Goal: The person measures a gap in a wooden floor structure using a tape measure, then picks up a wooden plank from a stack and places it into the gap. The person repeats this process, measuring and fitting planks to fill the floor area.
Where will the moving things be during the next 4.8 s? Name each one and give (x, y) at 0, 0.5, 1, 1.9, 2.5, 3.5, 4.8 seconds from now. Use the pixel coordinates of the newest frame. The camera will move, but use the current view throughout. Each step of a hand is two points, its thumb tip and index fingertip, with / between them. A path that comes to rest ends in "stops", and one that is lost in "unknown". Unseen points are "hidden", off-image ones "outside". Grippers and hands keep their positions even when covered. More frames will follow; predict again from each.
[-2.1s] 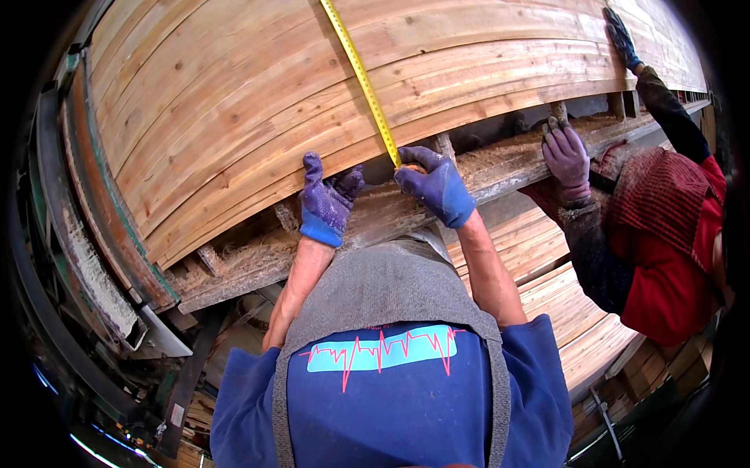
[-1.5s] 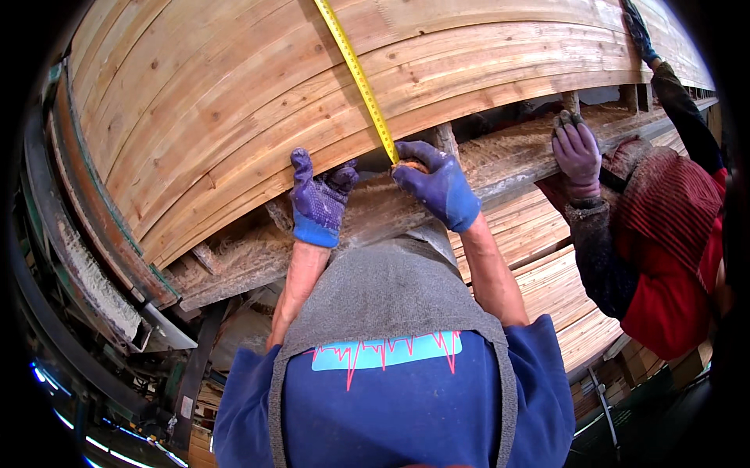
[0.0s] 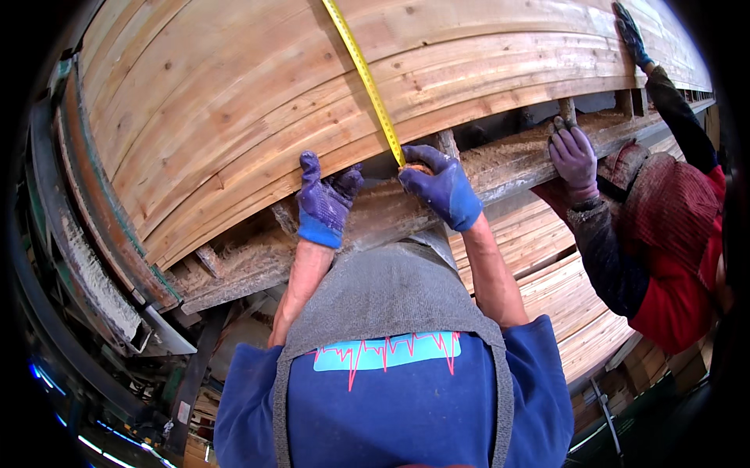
orange tape measure with yellow blade: (414, 171) (357, 220) (321, 206) (218, 329) (87, 300) hidden hidden
narrow wooden strip: (439, 122) (439, 122) (439, 122) (439, 122) (439, 122) (416, 134) (453, 111)
narrow wooden strip: (436, 111) (436, 111) (436, 111) (436, 111) (436, 111) (413, 125) (457, 106)
left hand: (303, 156)/(334, 149) (328, 139)/(360, 138) (328, 152)/(364, 153) (234, 234)/(238, 213) (109, 258)/(105, 250) (165, 244)/(153, 241) (231, 219)/(219, 210)
right hand: (403, 174)/(404, 156) (401, 168)/(397, 147) (361, 110)/(345, 98) (249, 282)/(212, 267) (311, 224)/(306, 205) (516, 95)/(507, 90) (501, 98)/(495, 108)

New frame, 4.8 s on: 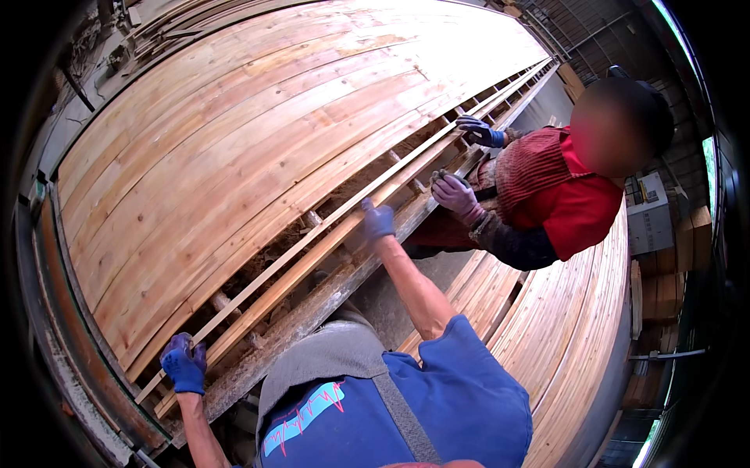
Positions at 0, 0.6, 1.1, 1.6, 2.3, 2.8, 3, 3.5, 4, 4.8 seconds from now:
narrow wooden strip: (346, 232) (318, 264) (265, 309) (256, 316) (279, 298) (296, 280) (286, 291) (251, 332) stops
narrow wooden strip: (334, 218) (317, 256) (270, 297) (263, 300) (286, 284) (301, 267) (291, 277) (260, 306) stops
narrow wooden strip: (314, 193) (314, 193) (314, 193) (258, 281) (282, 277) (297, 261) (290, 268) (254, 299) stops
narrow wooden strip: (307, 184) (307, 184) (307, 184) (307, 184) (307, 184) (291, 246) (286, 262) (251, 291) stops
left hand: (200, 345)/(189, 338) (227, 362)/(209, 343) (230, 358)/(207, 339) (228, 358)/(206, 344) (226, 361)/(197, 350) (225, 363)/(184, 351) (225, 361)/(189, 344) (234, 360)/(196, 348) stops
right hand: (362, 198)/(363, 208) (370, 217)/(381, 227) (275, 233)/(268, 225) (276, 262)/(281, 246) (252, 254)/(263, 245) (274, 257)/(274, 250) (282, 260)/(285, 255) (285, 259)/(286, 256) (286, 256)/(286, 253) (295, 277)/(286, 257)

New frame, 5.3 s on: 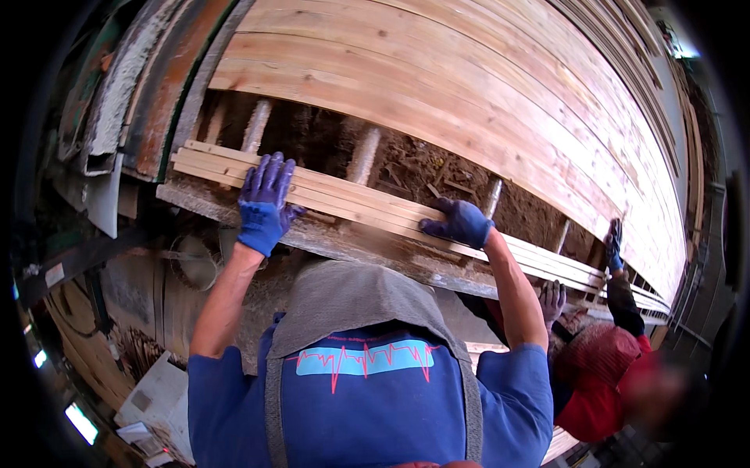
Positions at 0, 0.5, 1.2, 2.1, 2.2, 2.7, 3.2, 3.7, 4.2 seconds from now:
narrow wooden strip: (375, 223) (464, 247) (479, 243) stops
narrow wooden strip: (377, 214) (453, 237) (479, 208) (473, 185) (472, 185) (459, 200) (462, 180) (385, 159) (377, 170)
narrow wooden strip: (380, 206) (456, 229) (482, 200) (477, 177) (475, 177) (462, 190) (465, 172) (387, 151) (380, 160)
narrow wooden strip: (382, 198) (451, 220) (475, 192) (479, 170) (478, 170) (465, 183) (469, 164) (390, 140) (381, 150)
left hand: (302, 205)/(292, 160) (301, 208)/(292, 160) (310, 159)/(310, 124) (324, 144)/(329, 113) (322, 143)/(332, 113) (310, 158)/(325, 128) (319, 142)/(331, 111) (310, 146)/(314, 129) (338, 168)/(332, 147)
right hand: (423, 225)/(434, 210) (418, 223)/(426, 209) (508, 202)/(517, 191) (542, 214)/(536, 215) (545, 218)/(539, 216) (544, 231)/(535, 229) (546, 215)/(538, 216) (504, 215)/(520, 215) (541, 236)/(535, 239)

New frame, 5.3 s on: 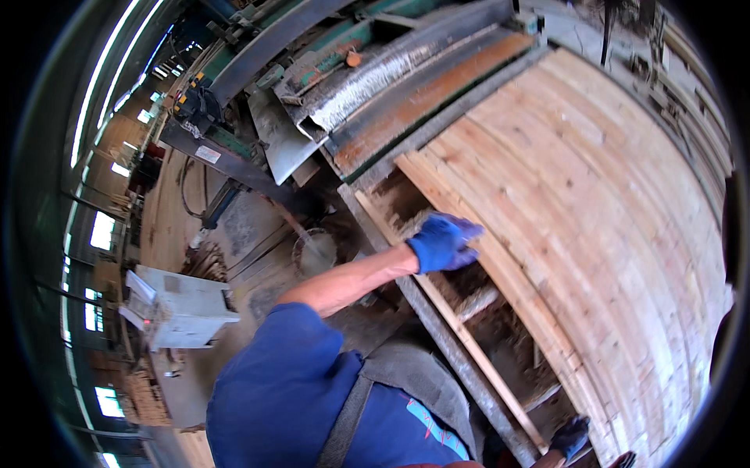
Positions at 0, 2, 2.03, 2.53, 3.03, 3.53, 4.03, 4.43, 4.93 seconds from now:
orange tape measure with yellow blade: (353, 58) (519, 295) (518, 299) (505, 343) (460, 362) (463, 448) (565, 416) (632, 328) (635, 302)
narrow wooden strip: (498, 276) (551, 347) stops
narrow wooden strip: (505, 270) (557, 342) stops
narrow wooden strip: (512, 264) (564, 336) stops
left hand: (476, 253)/(479, 230) (511, 286)/(528, 273) (512, 295)/(529, 279) (521, 350)/(527, 343) (486, 369)/(471, 362) (537, 191)/(518, 211) (536, 301)/(528, 329) (519, 310)/(519, 335) (516, 309)/(519, 329)
right hand: (586, 420)/(587, 414) (513, 306)/(543, 288) (518, 312)/(546, 295) (499, 362)/(530, 347) (466, 378)/(489, 369) (467, 445)/(474, 440) (558, 408)/(567, 407) (623, 328)/(621, 334) (621, 311)/(625, 312)

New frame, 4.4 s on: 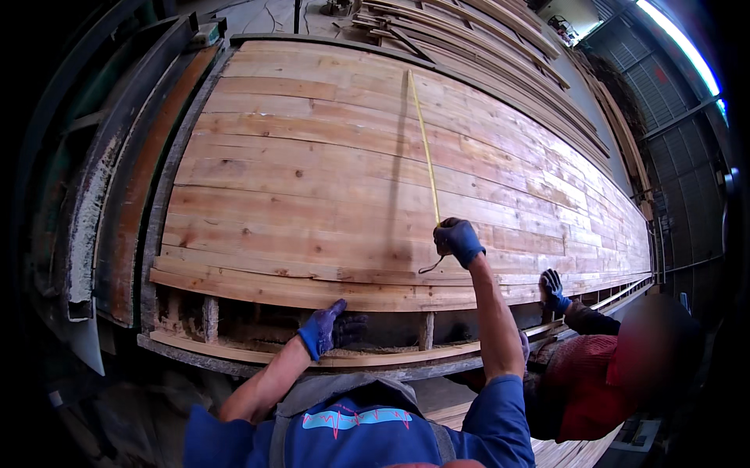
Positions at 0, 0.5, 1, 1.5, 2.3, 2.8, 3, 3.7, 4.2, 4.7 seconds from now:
orange tape measure with yellow blade: (443, 235) (427, 210) (414, 330) (411, 328) (409, 327) (398, 329) (369, 318) (232, 321) (51, 230) hidden
narrow wooden strip: (381, 359) (381, 359) (381, 359) (381, 359) (381, 359) (381, 359) (381, 359) (381, 359) (315, 359) (357, 356)
left hand: (341, 299)/(360, 313) (338, 300)/(356, 309) (333, 299)/(353, 309) (332, 298)/(349, 306) (330, 296)/(348, 307) (357, 335)/(355, 320) (341, 320)/(335, 305) (262, 326)/(218, 292) (55, 224)/(45, 216) (290, 366)/(287, 337)
right hand: (436, 232)/(437, 236) (422, 222)/(426, 219) (410, 325)/(416, 319) (409, 324)/(413, 317) (407, 324)/(412, 317) (394, 329)/(391, 316) (369, 329)/(367, 307) (247, 341)/(238, 302) (356, 339)/(353, 330) (381, 357)/(386, 345)

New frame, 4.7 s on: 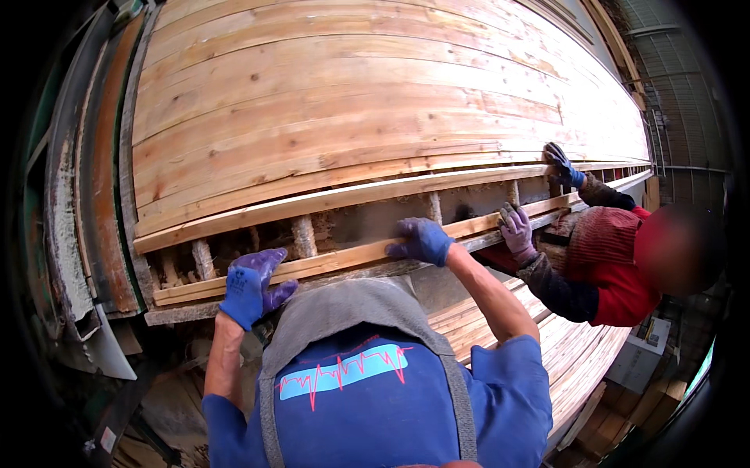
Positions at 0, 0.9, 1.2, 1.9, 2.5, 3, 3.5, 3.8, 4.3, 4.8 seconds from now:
narrow wooden strip: (363, 254) (366, 204) (317, 220) (302, 220) (371, 228) (372, 233) (352, 233) stops
narrow wooden strip: (357, 194) (365, 190) (314, 204) (301, 207) (367, 215) (369, 219) (349, 220) stops
narrow wooden strip: (356, 186) (365, 179) (310, 194) (297, 196) (366, 202) (369, 202) (346, 205) stops
narrow wooden strip: (354, 173) (354, 173) (354, 173) (354, 173) (363, 189) (366, 189) (344, 187) stops
wide wooden plank: (345, 124) (345, 124) (345, 124) (345, 124) (345, 124) (350, 113) (342, 114) (315, 100) (332, 95) (324, 100)
left hand: (294, 285)/(282, 254) (276, 247)/(251, 203) (289, 246)/(252, 204) (146, 192)/(131, 196) (153, 210)/(134, 213) (131, 179)/(130, 175) (134, 160)/(132, 179) (96, 152)/(101, 157) (131, 142)/(129, 152) (141, 138)/(134, 146)
right hand: (389, 250)/(392, 236) (471, 192)/(467, 187) (415, 195)/(417, 178) (387, 209)/(390, 190) (387, 229)/(391, 209) (389, 185)/(391, 172) (385, 186)/(393, 157) (395, 177)/(399, 157) (389, 179)/(394, 160) (389, 186)/(395, 164)

